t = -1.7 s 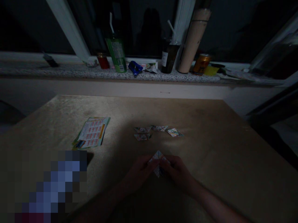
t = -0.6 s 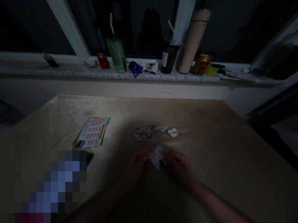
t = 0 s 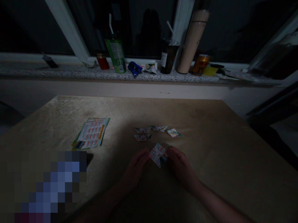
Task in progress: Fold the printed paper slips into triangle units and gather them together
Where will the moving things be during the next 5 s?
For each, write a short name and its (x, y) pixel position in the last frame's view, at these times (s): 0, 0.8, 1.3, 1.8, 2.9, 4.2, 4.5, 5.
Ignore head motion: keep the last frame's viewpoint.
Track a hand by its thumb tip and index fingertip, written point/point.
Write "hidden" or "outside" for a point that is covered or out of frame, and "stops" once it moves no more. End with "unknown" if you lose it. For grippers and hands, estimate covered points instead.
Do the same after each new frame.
folded printed paper slip: (158, 155) (156, 155) (161, 150) (157, 155) (159, 160) (155, 159) (156, 161) (158, 162)
left hand: (149, 152)/(150, 160) (155, 156)/(158, 159) (155, 155)/(159, 156) (158, 162)/(163, 159) (158, 161)/(156, 170) (156, 152)/(156, 160) (156, 154)/(156, 162) (157, 155)/(158, 164)
right hand: (167, 150)/(166, 159) (165, 151)/(164, 161) (166, 155)/(163, 157) (164, 162)/(160, 159) (160, 157)/(157, 150) (155, 177)/(149, 168) (156, 177)/(151, 167) (157, 168)/(154, 162)

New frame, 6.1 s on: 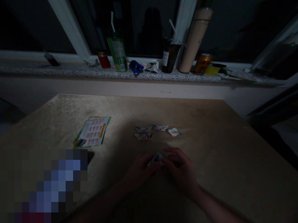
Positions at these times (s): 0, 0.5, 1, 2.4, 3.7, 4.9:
folded printed paper slip: (157, 159) (157, 156) (158, 157) (160, 155) (163, 151) (159, 155)
left hand: (161, 162)/(160, 167) (161, 162)/(160, 166) (159, 161)/(160, 160) (158, 157)/(157, 167) (156, 153)/(155, 165) (157, 155)/(156, 166)
right hand: (162, 159)/(163, 154) (162, 160)/(163, 152) (159, 165)/(157, 168) (162, 158)/(161, 166) (166, 154)/(170, 154) (164, 155)/(167, 166)

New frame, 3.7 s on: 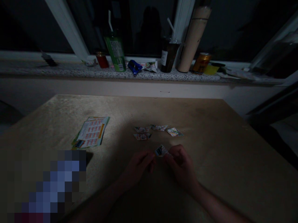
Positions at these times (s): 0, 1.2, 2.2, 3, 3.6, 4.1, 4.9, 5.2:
folded printed paper slip: (162, 151) (158, 155) (159, 157) (162, 156) (161, 163) (163, 168) (158, 157) (158, 155)
left hand: (155, 153)/(155, 166) (156, 155)/(156, 167) (158, 158)/(157, 171) (158, 157)/(156, 171) (159, 162)/(153, 176) (160, 163)/(154, 178) (157, 156)/(153, 171) (158, 158)/(156, 169)
right hand: (165, 155)/(169, 154) (163, 156)/(166, 166) (164, 154)/(162, 166) (160, 158)/(161, 169) (161, 156)/(164, 166) (160, 158)/(162, 170) stops

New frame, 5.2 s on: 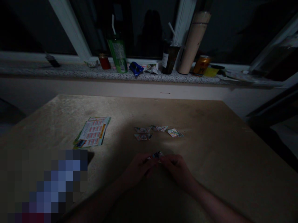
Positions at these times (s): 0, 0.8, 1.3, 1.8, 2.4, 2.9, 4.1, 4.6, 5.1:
left hand: (158, 158)/(157, 169) (156, 153)/(150, 169) (157, 155)/(154, 170) (156, 157)/(152, 168) (161, 164)/(159, 162) (163, 168)/(160, 163) (160, 162)/(160, 152) (156, 162)/(158, 145) (158, 155)/(163, 160)
right hand: (160, 157)/(162, 171) (163, 156)/(170, 170) (159, 159)/(159, 166) (158, 161)/(159, 155) (158, 165)/(156, 156) (160, 161)/(157, 154) (160, 156)/(157, 153) (161, 160)/(157, 150) (162, 159)/(156, 149)

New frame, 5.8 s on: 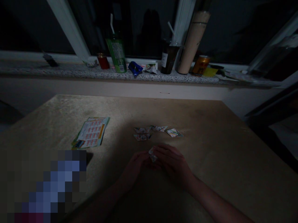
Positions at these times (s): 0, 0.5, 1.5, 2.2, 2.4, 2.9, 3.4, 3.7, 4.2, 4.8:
folded printed paper slip: (153, 155) (151, 153) (156, 159) (156, 161) (156, 161) (156, 161) (156, 160) (156, 162) (156, 162) (159, 164)
left hand: (152, 153)/(156, 159) (159, 156)/(160, 161) (160, 163)/(162, 169) (162, 164)/(162, 172) (162, 165)/(162, 173) (162, 164)/(162, 173) (162, 164)/(162, 173) (162, 164)/(163, 174) (161, 160)/(162, 175) (165, 171)/(163, 184)
right hand: (160, 161)/(152, 152) (160, 162)/(151, 155) (158, 161)/(155, 156) (158, 163)/(157, 159) (158, 162)/(157, 158) (158, 161)/(156, 159) (157, 160)/(155, 160) (158, 158)/(157, 160) (158, 155)/(158, 160) (159, 154)/(162, 168)

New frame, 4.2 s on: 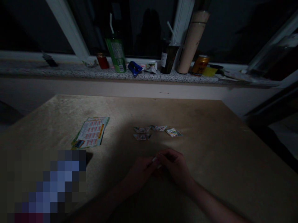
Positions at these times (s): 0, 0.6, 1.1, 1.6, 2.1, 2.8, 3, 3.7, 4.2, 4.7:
folded printed paper slip: (156, 161) (158, 164) (159, 160) (159, 160) (160, 167) (158, 157) (158, 162) (159, 158) (158, 160) (157, 162)
left hand: (161, 160)/(162, 175) (164, 170)/(163, 183) (164, 169)/(159, 183) (163, 169)/(161, 181) (166, 175)/(160, 188) (153, 156)/(152, 165) (153, 158)/(153, 161) (155, 158)/(153, 172) (163, 167)/(157, 179) (163, 168)/(156, 178)
right hand: (158, 155)/(158, 159) (158, 154)/(162, 168) (156, 160)/(162, 174) (156, 158)/(161, 173) (158, 156)/(160, 172) (154, 162)/(163, 179) (153, 167)/(164, 183) (156, 163)/(163, 178) (160, 157)/(159, 171) (157, 156)/(161, 168)

